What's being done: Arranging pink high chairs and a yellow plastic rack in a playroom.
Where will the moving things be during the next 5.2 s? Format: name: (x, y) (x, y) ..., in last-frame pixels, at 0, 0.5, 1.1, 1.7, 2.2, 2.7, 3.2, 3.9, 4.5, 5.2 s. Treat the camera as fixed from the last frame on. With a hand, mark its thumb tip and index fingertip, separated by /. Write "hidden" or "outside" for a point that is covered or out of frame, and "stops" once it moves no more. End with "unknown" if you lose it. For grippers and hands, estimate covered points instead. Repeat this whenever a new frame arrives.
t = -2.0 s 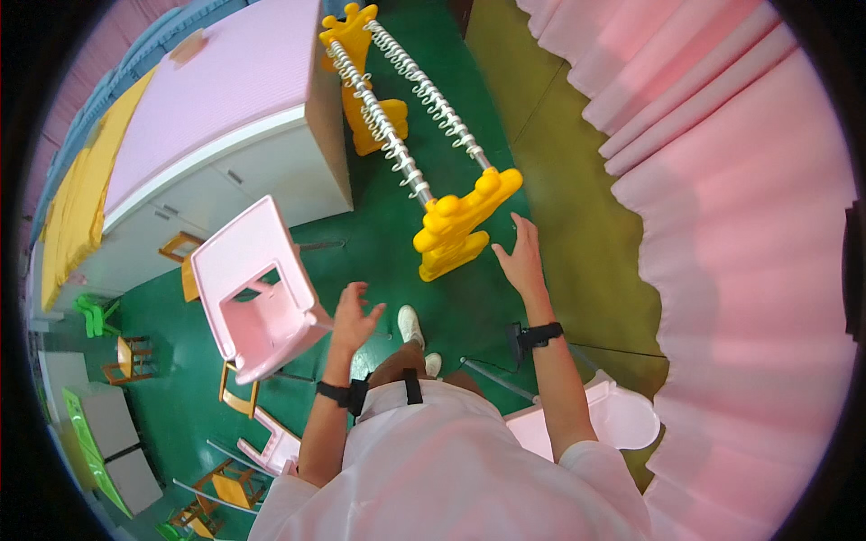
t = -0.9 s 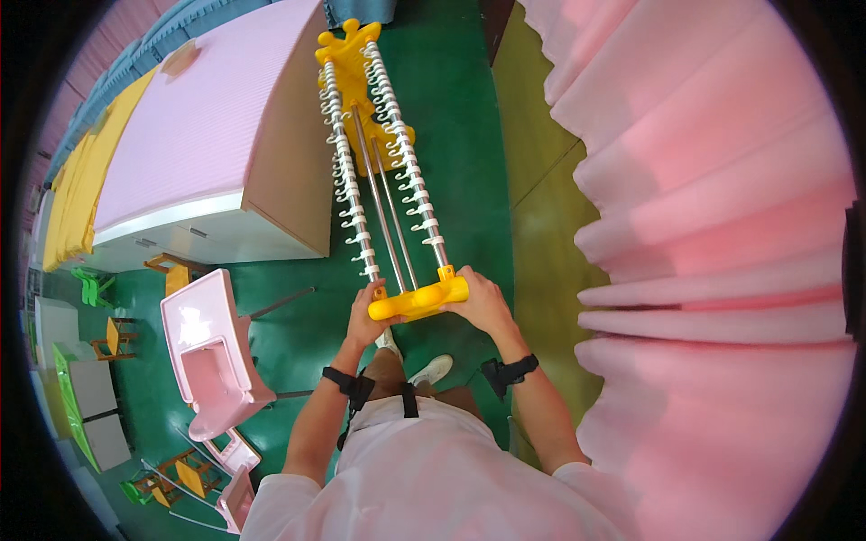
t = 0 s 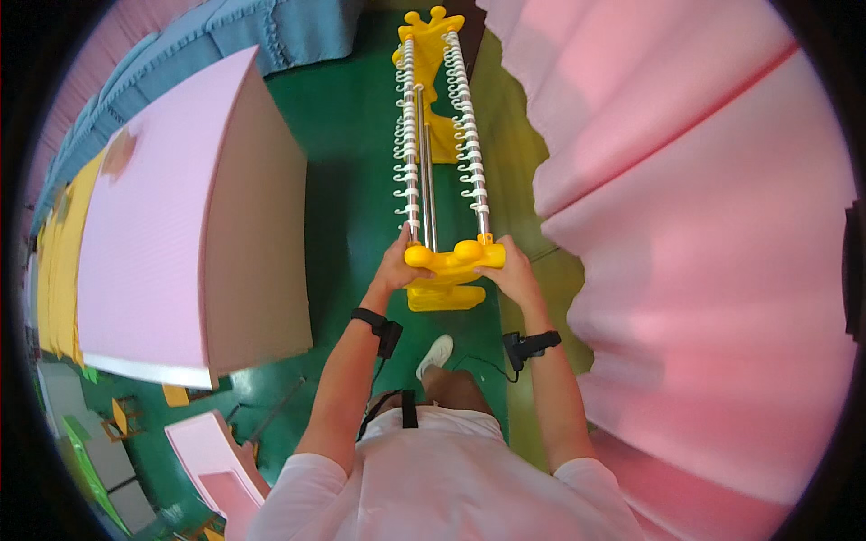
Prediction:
yellow giraffe rack with hooks: (438, 160) (431, 162) (414, 153) (417, 147) (411, 167) (392, 235) (392, 235) hidden hidden hidden
pink high chair with tray: (219, 471) (219, 471) (219, 471) (219, 471) (219, 471) (219, 471) (219, 471) (219, 471) (227, 519) (255, 514)
left hand: (428, 274)/(404, 220) (423, 268)/(398, 215) (425, 263)/(405, 209) (430, 254)/(408, 205) (420, 262)/(395, 231) (338, 415)/(335, 414) (333, 485)/(338, 483) (281, 525)/(286, 524) (258, 530)/(267, 533) (309, 538)/outside
right hand: (475, 267)/(495, 247) (469, 263)/(490, 240) (464, 260)/(489, 238) (466, 251)/(485, 230) (474, 248)/(491, 222) (370, 298)/(369, 275) (267, 435)/(267, 427) (236, 480)/(235, 476) (226, 474)/(225, 469) (243, 452)/(239, 447)

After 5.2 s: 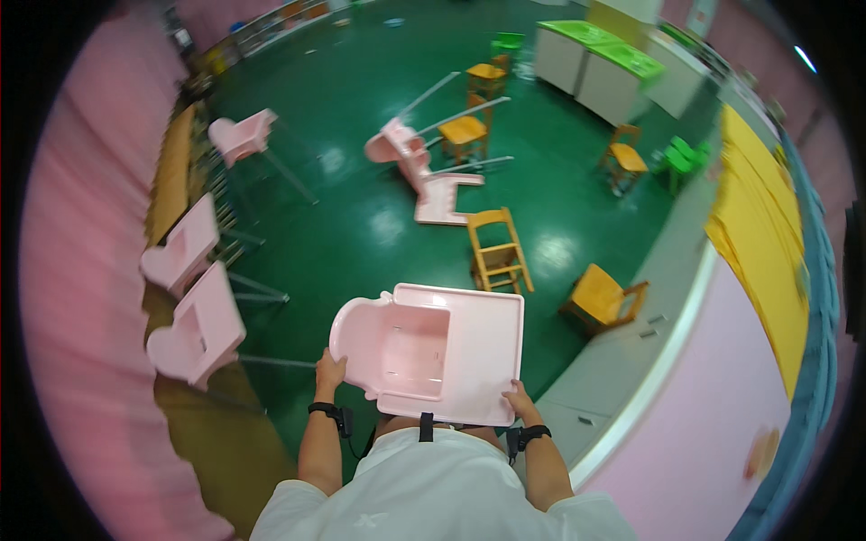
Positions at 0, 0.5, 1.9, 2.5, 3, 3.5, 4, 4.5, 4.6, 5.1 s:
pink high chair with tray: (433, 352) (386, 382) (294, 427) (249, 426) (238, 419) (233, 414) (233, 411) stops
left hand: (344, 355)/(331, 347) (320, 425)/(307, 421) (262, 484)/(257, 489) (217, 468)/(213, 472) (202, 456)/(198, 459) (201, 451)/(197, 455) (203, 449)/(200, 453) stops
right hand: (502, 390)/(510, 376) (464, 377)/(477, 362) (349, 393)/(358, 391) (305, 414)/(313, 410) (297, 419)/(299, 409) (300, 405)/(297, 401) (296, 395)/(295, 393) stops

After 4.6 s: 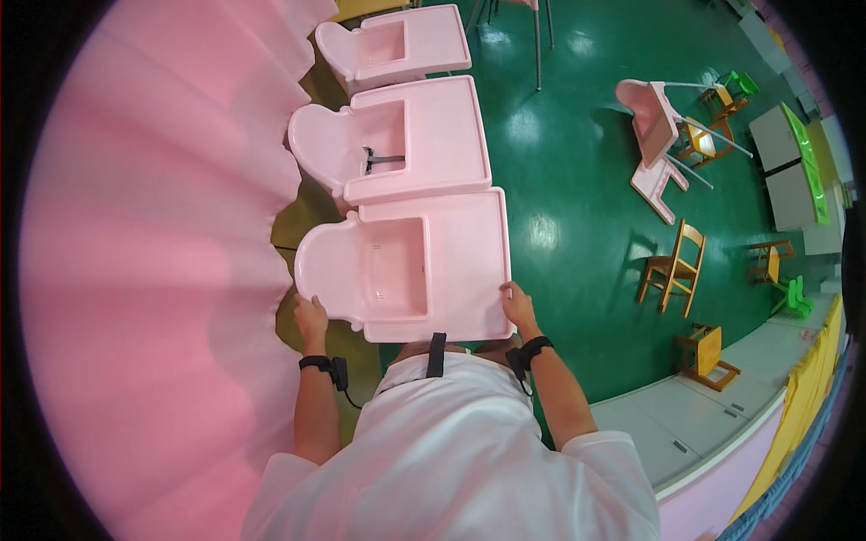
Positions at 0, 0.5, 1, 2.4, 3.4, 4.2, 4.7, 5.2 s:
left hand: (315, 293)/(302, 295) (313, 294)/(299, 295) (327, 298)/(306, 291) (502, 227)/(507, 233) (484, 196)/(488, 224) (484, 188)/(477, 205) (492, 191)/(486, 205) (500, 196)/(495, 208)
right hand: (508, 292)/(504, 284) (507, 294)/(505, 287) (523, 309)/(522, 303) (576, 117)/(574, 119) (452, 105)/(448, 107) (442, 90)/(439, 95) (446, 95)/(444, 98) (459, 92)/(457, 93)

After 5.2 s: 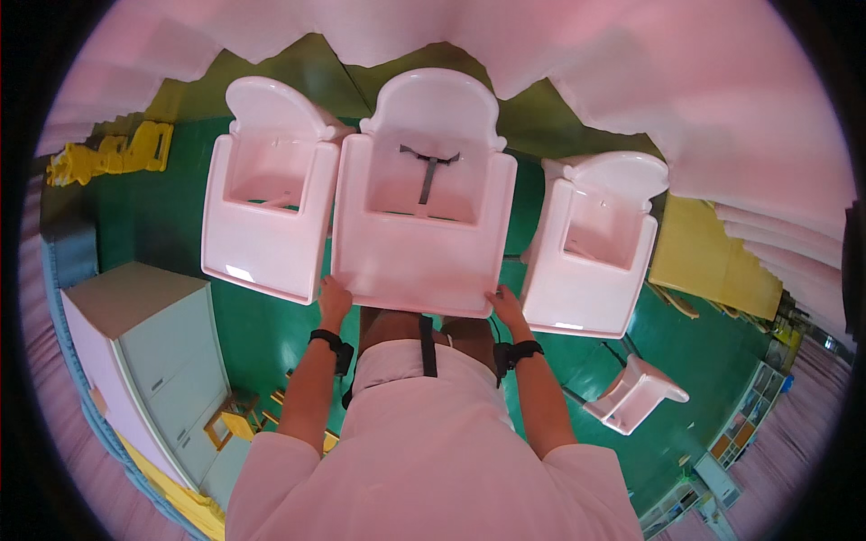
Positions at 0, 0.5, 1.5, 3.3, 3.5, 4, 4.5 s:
pink high chair with tray: (447, 457) (447, 457) (447, 457) (449, 461) (445, 443) (448, 451) (465, 494)
left hand: (339, 288)/(331, 278) (348, 310)/(330, 301) (430, 456)/(437, 452) (488, 444)/(495, 443) (484, 429)/(491, 432) (490, 441)/(494, 441) (507, 485)/(511, 486)
right hand: (485, 289)/(493, 285) (488, 299)/(487, 306) (347, 400)/(351, 395) (411, 451)/(409, 455) (410, 444)/(411, 447) (415, 462)/(414, 465) (421, 506)/(416, 508)

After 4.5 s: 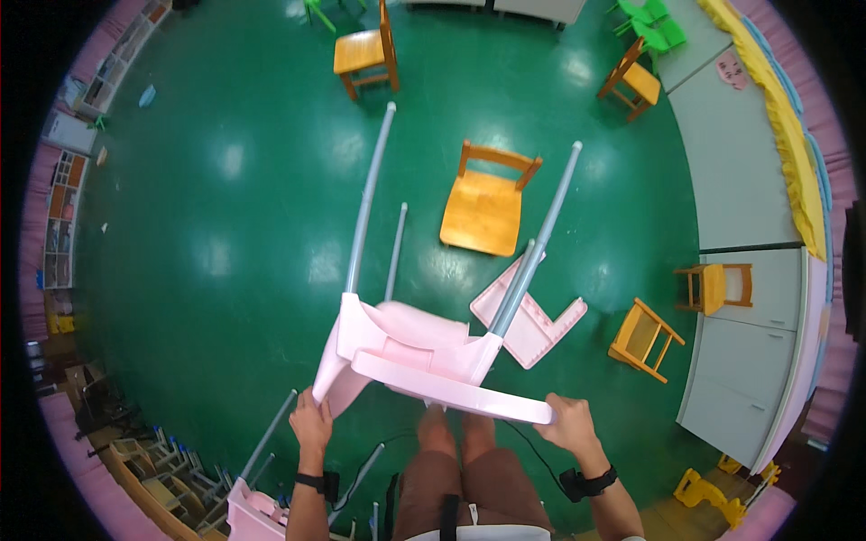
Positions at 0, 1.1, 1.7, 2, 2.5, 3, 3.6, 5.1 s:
pink high chair with tray: (413, 354) outside hidden hidden hidden outside outside outside
left hand: (325, 395)/(313, 385) outside outside (743, 507)/(759, 491) (742, 507)/(749, 499) (739, 509)/(744, 504) (729, 521)/(731, 520) (690, 531)/(691, 531)
right hand: (539, 414)/(553, 406) outside outside outside outside outside outside outside

